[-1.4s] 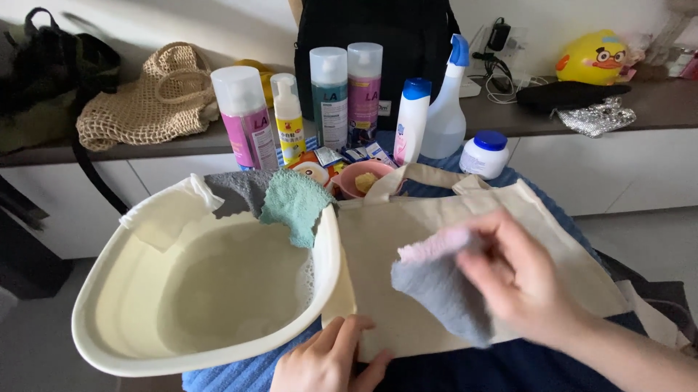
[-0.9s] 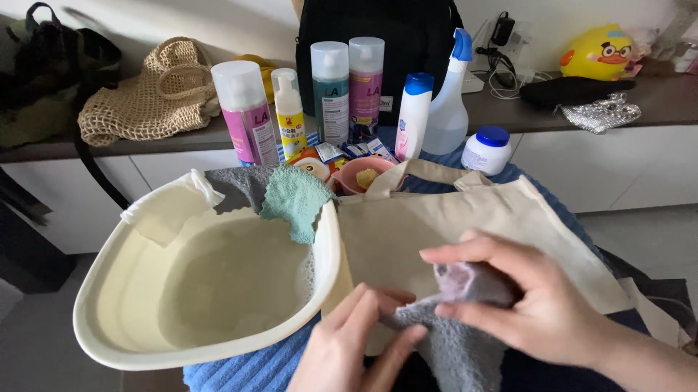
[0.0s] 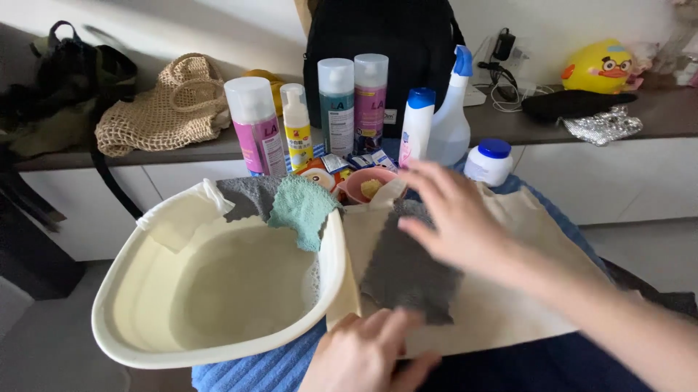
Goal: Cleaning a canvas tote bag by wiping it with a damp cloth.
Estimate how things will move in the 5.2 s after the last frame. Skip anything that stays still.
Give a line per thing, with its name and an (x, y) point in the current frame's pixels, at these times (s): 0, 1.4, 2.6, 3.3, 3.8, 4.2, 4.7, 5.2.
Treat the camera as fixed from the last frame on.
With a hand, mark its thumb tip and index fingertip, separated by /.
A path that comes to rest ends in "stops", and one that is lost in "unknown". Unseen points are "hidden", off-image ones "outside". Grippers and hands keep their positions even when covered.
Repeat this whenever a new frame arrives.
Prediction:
grey and pink cleaning cloth: (412, 265) (459, 242) (485, 251) (459, 323) (418, 310) (418, 308) (460, 338) (421, 336)
left hand: (434, 357)/(415, 317) (390, 328)/(400, 343) (393, 322)/(400, 344) (381, 338)/(386, 349) outside/(387, 348) outside/(391, 325) (368, 383)/(354, 309) outside
right hand: (402, 227)/(404, 177) (438, 257)/(431, 217) (478, 273)/(463, 240) (447, 292)/(434, 312) (408, 299)/(382, 268) (401, 276)/(414, 275) (422, 264)/(408, 269) (383, 348)/(378, 282)

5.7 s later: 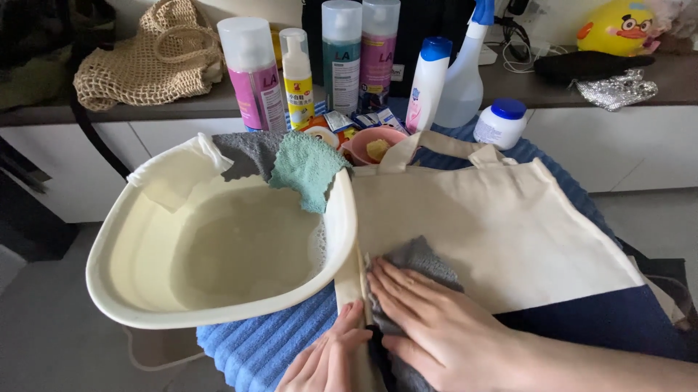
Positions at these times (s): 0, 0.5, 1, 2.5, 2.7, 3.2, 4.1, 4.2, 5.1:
grey and pink cleaning cloth: (414, 305) (430, 335) (556, 362) (479, 286) (505, 254) (444, 306) (475, 284) (476, 303) (508, 298)
left hand: (346, 353)/(369, 338) (338, 349)/(362, 318) (342, 352)/(370, 315) (359, 341)/(388, 333) outside/(390, 337) (381, 370)/(384, 342) (407, 346)/(390, 337) (407, 345)/(389, 338) (393, 343)/(383, 336)
right hand: (382, 345)/(364, 283) (427, 381)/(384, 362) (602, 340)/outside (480, 306)/(463, 275) (505, 262)/(504, 243) (456, 349)/(432, 308) (486, 342)/(455, 300) (494, 345)/(462, 308) (528, 345)/(509, 312)

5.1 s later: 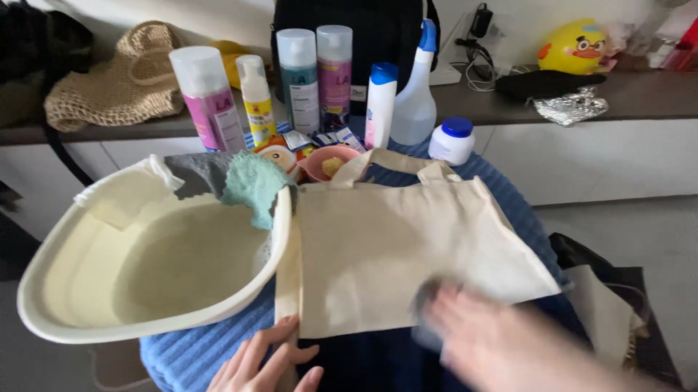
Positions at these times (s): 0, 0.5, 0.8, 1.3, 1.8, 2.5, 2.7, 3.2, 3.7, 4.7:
grey and pink cleaning cloth: (436, 310) (467, 344) (471, 330) (496, 279) (510, 286) (502, 299) (501, 307) (518, 272) (514, 316) (506, 288)
left hand: (319, 357)/(311, 350) (399, 369)/(376, 330) (423, 302)/(411, 293) (479, 310)/(467, 278) (561, 285)/(496, 223) (533, 346)/(547, 296) (527, 371)/(552, 347) (499, 274)/(507, 232) (520, 347)/(559, 336) (561, 346)/(551, 319)
right hand: (452, 355)/(437, 323) (475, 335)/(453, 289) (470, 308)/(475, 299) (550, 307)/(545, 290) (560, 299)/(543, 287) (554, 297)/(531, 306) (554, 299)/(531, 301) (554, 297)/(533, 303) (554, 297)/(533, 301) (558, 301)/(537, 299)

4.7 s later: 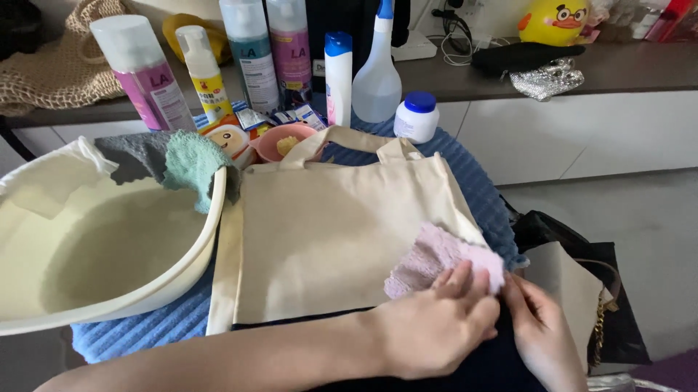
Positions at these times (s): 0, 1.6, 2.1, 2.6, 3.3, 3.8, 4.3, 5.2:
grey and pink cleaning cloth: (445, 270) hidden (341, 326) (481, 296) (295, 347) (350, 272) (388, 353) (497, 286)
right hand: (505, 281)/(487, 279) (511, 269)/(491, 268) (516, 272)/(496, 269) (520, 288)/(510, 282) (510, 278)/(497, 280) (512, 279)/(495, 278) (509, 276)/(496, 296) (485, 285)/(505, 270)

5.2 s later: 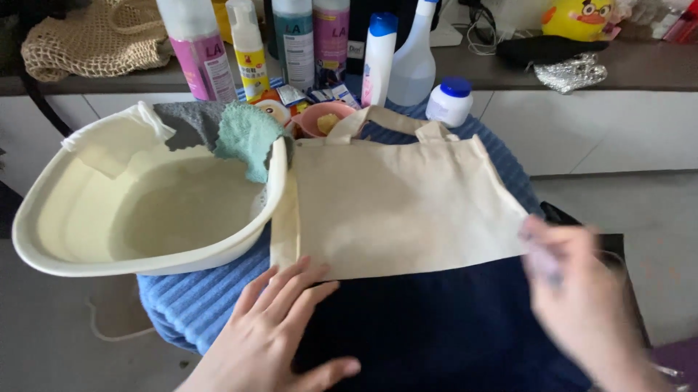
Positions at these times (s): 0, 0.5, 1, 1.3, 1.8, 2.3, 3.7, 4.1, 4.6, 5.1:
grey and pink cleaning cloth: (542, 257) (387, 297) (464, 203) (449, 179) (343, 281) (425, 143) (451, 167) (340, 248) (359, 261) (378, 273)
left hand: (356, 366)/(337, 286) (270, 320)/(294, 271) (245, 299)/(290, 267) (252, 294)/(293, 270) (256, 298)/(294, 264) (262, 298)/(298, 270) (248, 295)/(290, 273) (257, 293)/(294, 271) (238, 308)/(282, 272) (240, 297)/(286, 277)
right hand: (530, 256)/(550, 242) (344, 338)/(342, 274) (494, 164)/(473, 197) (422, 180)/(435, 159) (343, 340)/(312, 324) (409, 149)/(434, 124) (435, 164)/(458, 159) (298, 308)/(289, 253) (366, 225)/(346, 189) (365, 321)/(331, 287)

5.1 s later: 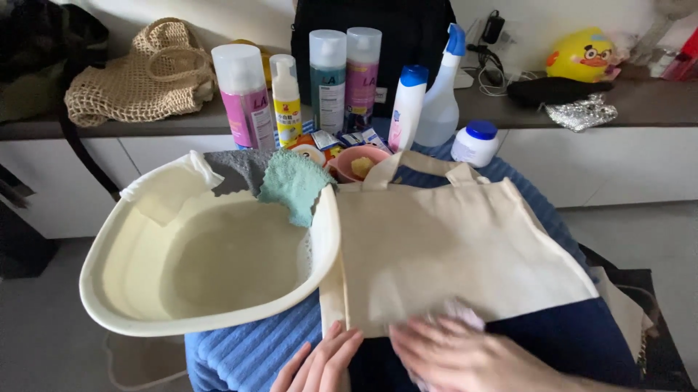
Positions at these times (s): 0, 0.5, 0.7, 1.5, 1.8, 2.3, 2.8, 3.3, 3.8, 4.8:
grey and pink cleaning cloth: (453, 327) (437, 335) (429, 339) (516, 209) stops
cream and navy canvas tote bag: (458, 292) (458, 292) (458, 292) (464, 290) (467, 288) (462, 283) (467, 286) (471, 286) (472, 288) (464, 288)
left hand: (319, 356)/(360, 332) (319, 357)/(360, 331) (322, 360)/(360, 331) (459, 319)/(433, 256) (410, 206)/(384, 185) (403, 181)/(382, 164) (412, 175)/(407, 169) (433, 177)/(416, 183) (438, 185)/(422, 183) (431, 268)/(411, 211)
right hand: (432, 376)/(396, 339) (467, 264)/(462, 251) (431, 349)/(401, 309) (481, 175)/(471, 177) (446, 184)/(464, 182) (454, 161)/(474, 160) (480, 153)/(479, 150) (471, 157)/(493, 155) (510, 146)/(516, 127) (535, 142)/(546, 131)

